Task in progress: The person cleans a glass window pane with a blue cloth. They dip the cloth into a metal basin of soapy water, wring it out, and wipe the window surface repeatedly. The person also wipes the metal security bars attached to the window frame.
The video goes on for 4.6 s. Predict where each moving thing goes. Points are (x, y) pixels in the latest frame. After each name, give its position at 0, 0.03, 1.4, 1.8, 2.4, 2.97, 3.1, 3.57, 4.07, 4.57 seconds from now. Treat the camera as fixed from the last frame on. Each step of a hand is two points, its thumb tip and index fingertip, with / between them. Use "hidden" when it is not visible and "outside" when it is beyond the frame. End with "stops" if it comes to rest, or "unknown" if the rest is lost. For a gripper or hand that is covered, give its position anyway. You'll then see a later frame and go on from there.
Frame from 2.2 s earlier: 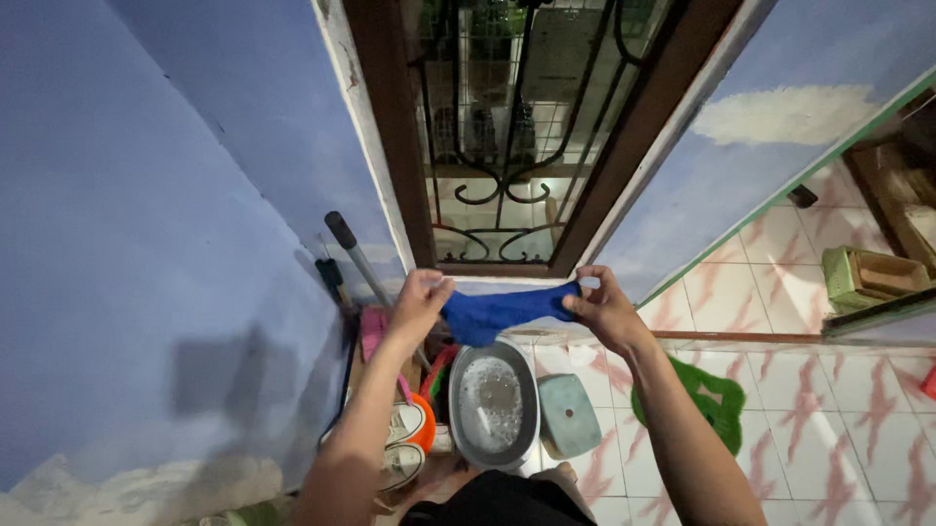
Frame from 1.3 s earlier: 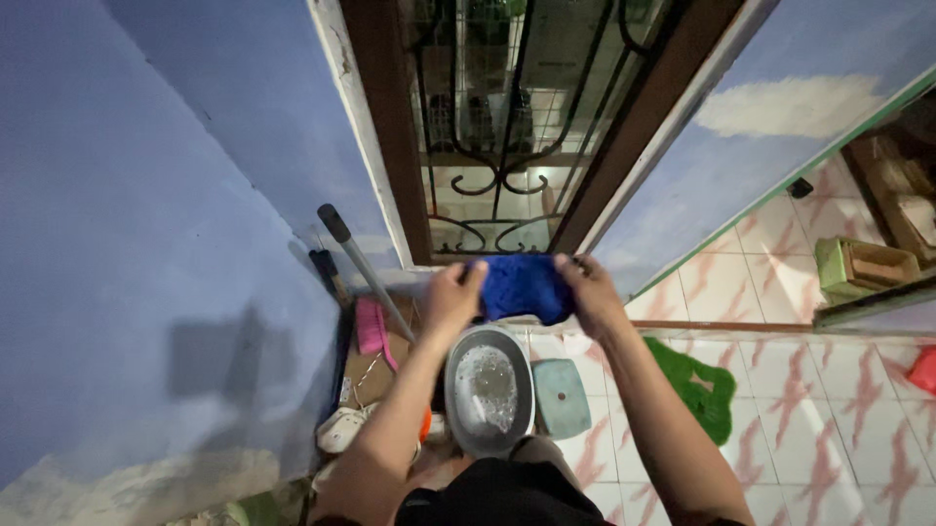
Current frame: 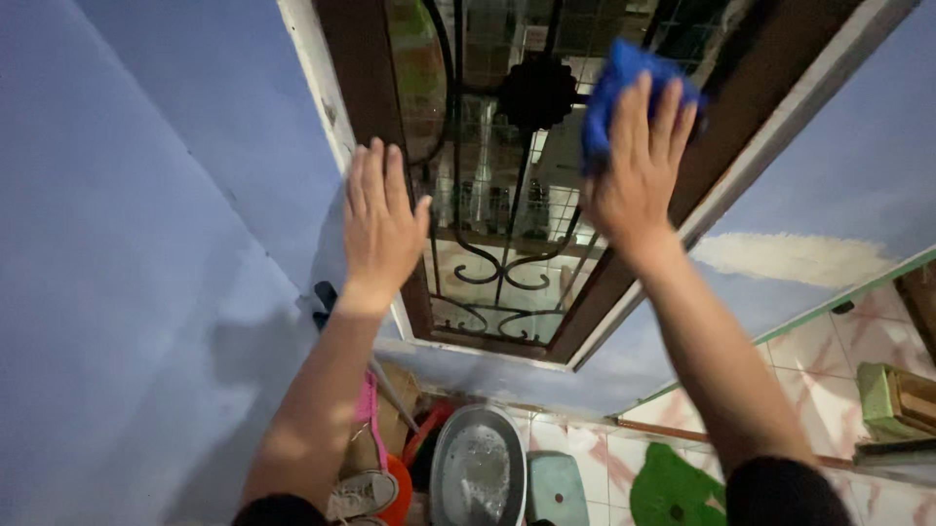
blue cloth: (638, 99) (635, 84) outside (458, 151) outside (454, 276) (459, 306) (509, 84) (520, 294) (567, 184)
left hand: (428, 204)/(393, 156) (422, 199)/(387, 151) (379, 143)/(355, 101) (375, 140)/(351, 89) (372, 147)/(352, 104) (387, 194)/(368, 153) (389, 205)/(371, 167) (392, 206)/(379, 173) (399, 208)/(385, 179) (399, 209)/(384, 181)
right hand: (589, 150)/(631, 87) (581, 136)/(618, 65) (564, 17)/outside (478, 172)/(432, 138) (435, 5)/outside (450, 302)/(430, 279) (474, 319)/(444, 306) (471, 131)/(490, 66) (488, 289)/(536, 291) (509, 195)/(585, 180)

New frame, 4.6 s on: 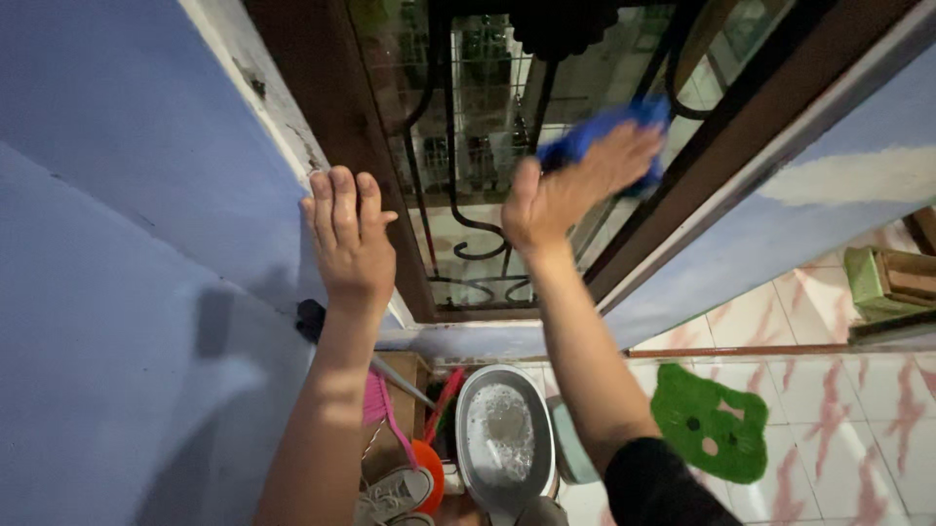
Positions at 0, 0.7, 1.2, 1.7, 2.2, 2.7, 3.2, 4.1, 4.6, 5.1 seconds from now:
blue cloth: (607, 143) (564, 278) (582, 265) (586, 168) (517, 313) (546, 132) (461, 300) (560, 48) (467, 289) outside
left hand: (389, 205)/(367, 176) (395, 200)/(367, 174) (392, 202)/(370, 177) (395, 199)/(374, 172) (388, 201)/(366, 179) (383, 207)/(365, 181) (369, 211)/(349, 186) (381, 234)/(372, 205) (387, 246)/(375, 219) (354, 247)/(342, 222)
right hand: (531, 169)/(630, 136) (534, 270)/(580, 279) (570, 258)/(592, 256) (505, 224)/(556, 156) (528, 342)/(497, 314) (490, 216)/(465, 151) (469, 339)/(438, 312) (478, 134)/(501, 33) (489, 322)/(448, 309) outside

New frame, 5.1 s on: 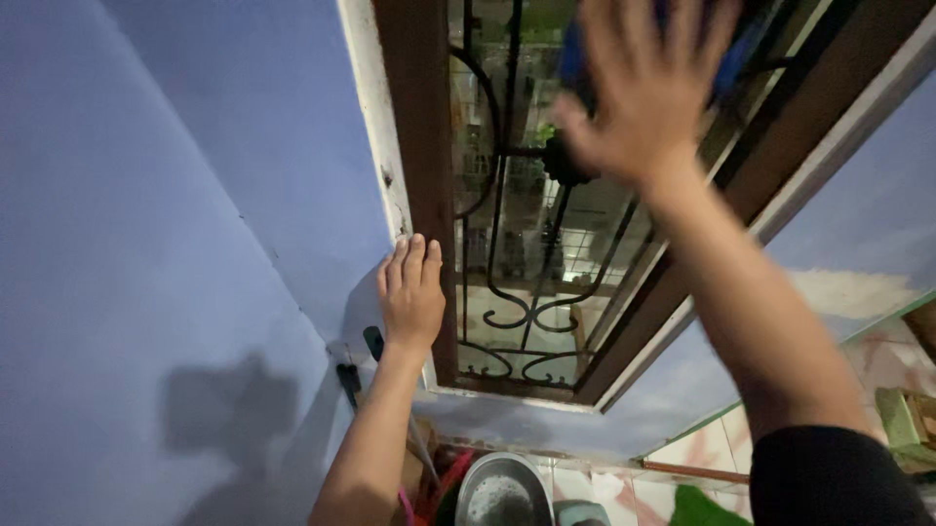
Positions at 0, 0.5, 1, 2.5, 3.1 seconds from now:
blue cloth: (651, 37) (507, 274) outside outside outside
left hand: (436, 265)/(433, 242) (444, 215)/(431, 178) (450, 194)/(429, 161) (744, 31)/outside outside
right hand: (557, 100)/(601, 17) (519, 317)/(476, 292) (580, 45)/outside (863, 57)/outside outside

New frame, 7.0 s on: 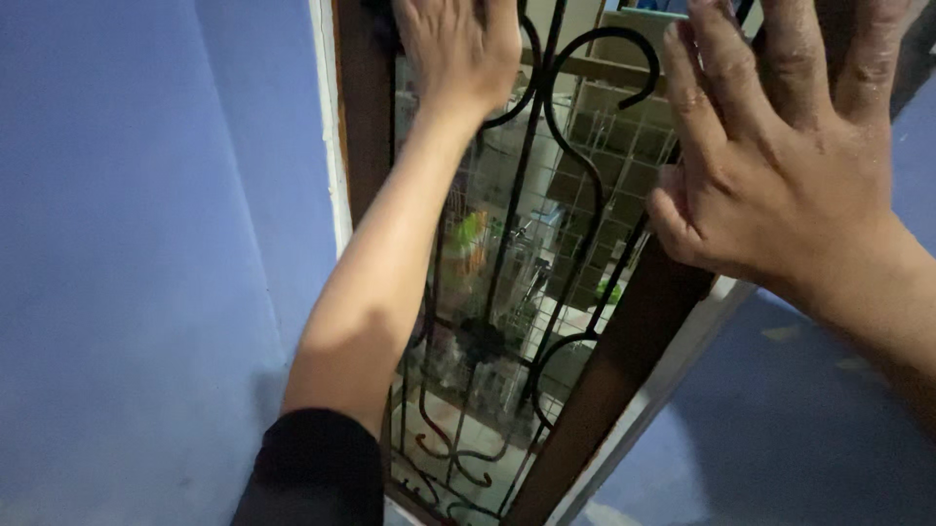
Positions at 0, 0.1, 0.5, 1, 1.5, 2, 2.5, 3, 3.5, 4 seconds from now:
blue cloth: hidden (437, 17) (428, 206) (465, 90) (476, 36) (613, 39) (719, 22) (627, 222) (557, 391) (597, 224)
right hand: (667, 171)/(688, 37) (665, 175)/(681, 45) (627, 225)/(632, 111) (657, 232)/(665, 117) (709, 175)/(730, 53) (813, 107)/outside (807, 121)/outside (750, 238)/(777, 118) (656, 400)/(650, 320) (652, 416)/(656, 350)

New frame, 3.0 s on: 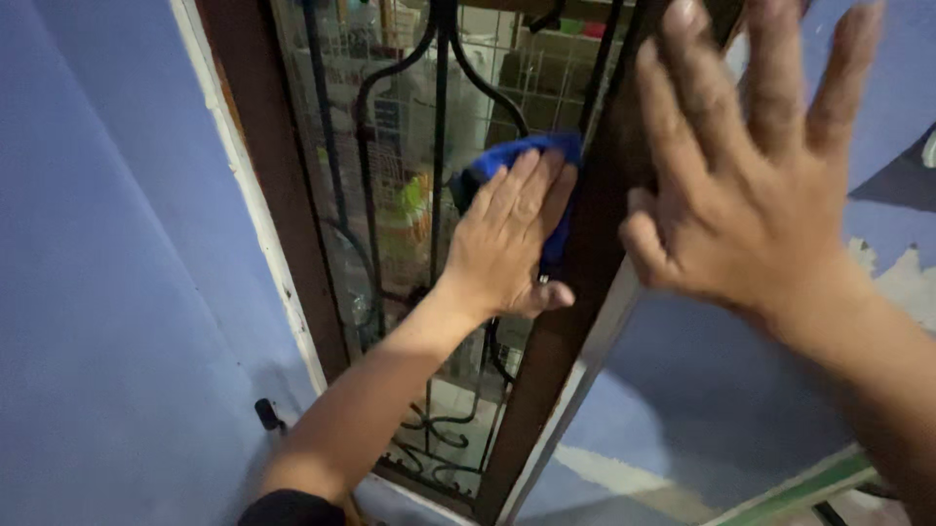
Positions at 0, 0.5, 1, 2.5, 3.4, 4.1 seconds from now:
blue cloth: (526, 183) (498, 354) (504, 187) (363, 252) (408, 372) (440, 352)
left hand: (580, 288)/(566, 172) (534, 415)/(524, 349) (551, 282)/(527, 183) (404, 287)/(352, 241) (439, 383)/(394, 362) (472, 379)/(450, 334)
right hand: (635, 191)/(651, 54) (577, 358)/(564, 280) (579, 371)/(577, 307) (512, 395)/(506, 330) (520, 419)/(510, 358) (528, 425)/(528, 364)

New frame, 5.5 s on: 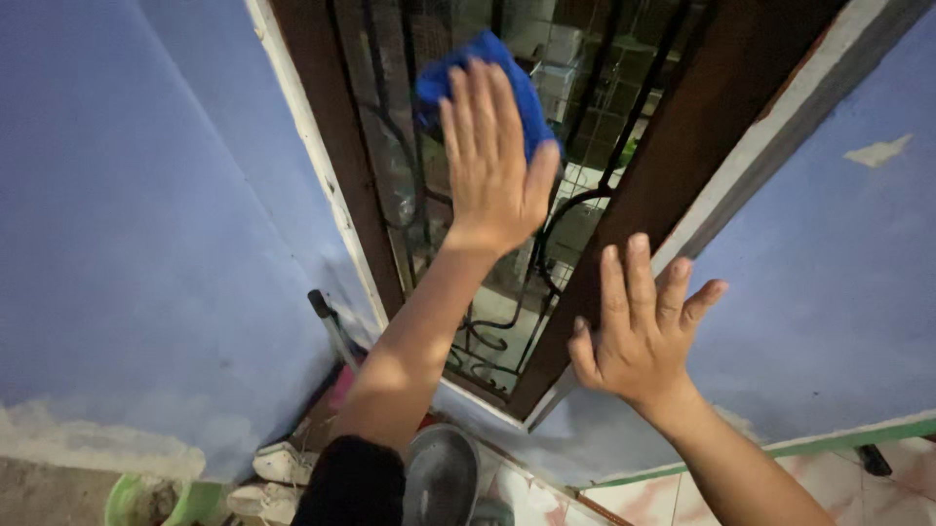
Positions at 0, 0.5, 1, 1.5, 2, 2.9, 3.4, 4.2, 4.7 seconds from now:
blue cloth: (486, 99) outside outside outside outside outside outside outside (505, 105)
left hand: (551, 160)/(505, 96) (553, 37)/outside outside outside outside outside unknown
right hand: (582, 317)/(609, 250) (627, 266)/(662, 182) (625, 212)/(676, 98) (704, 118)/outside (707, 39)/outside (701, 38)/outside (711, 36)/outside (706, 28)/outside (551, 102)/outside

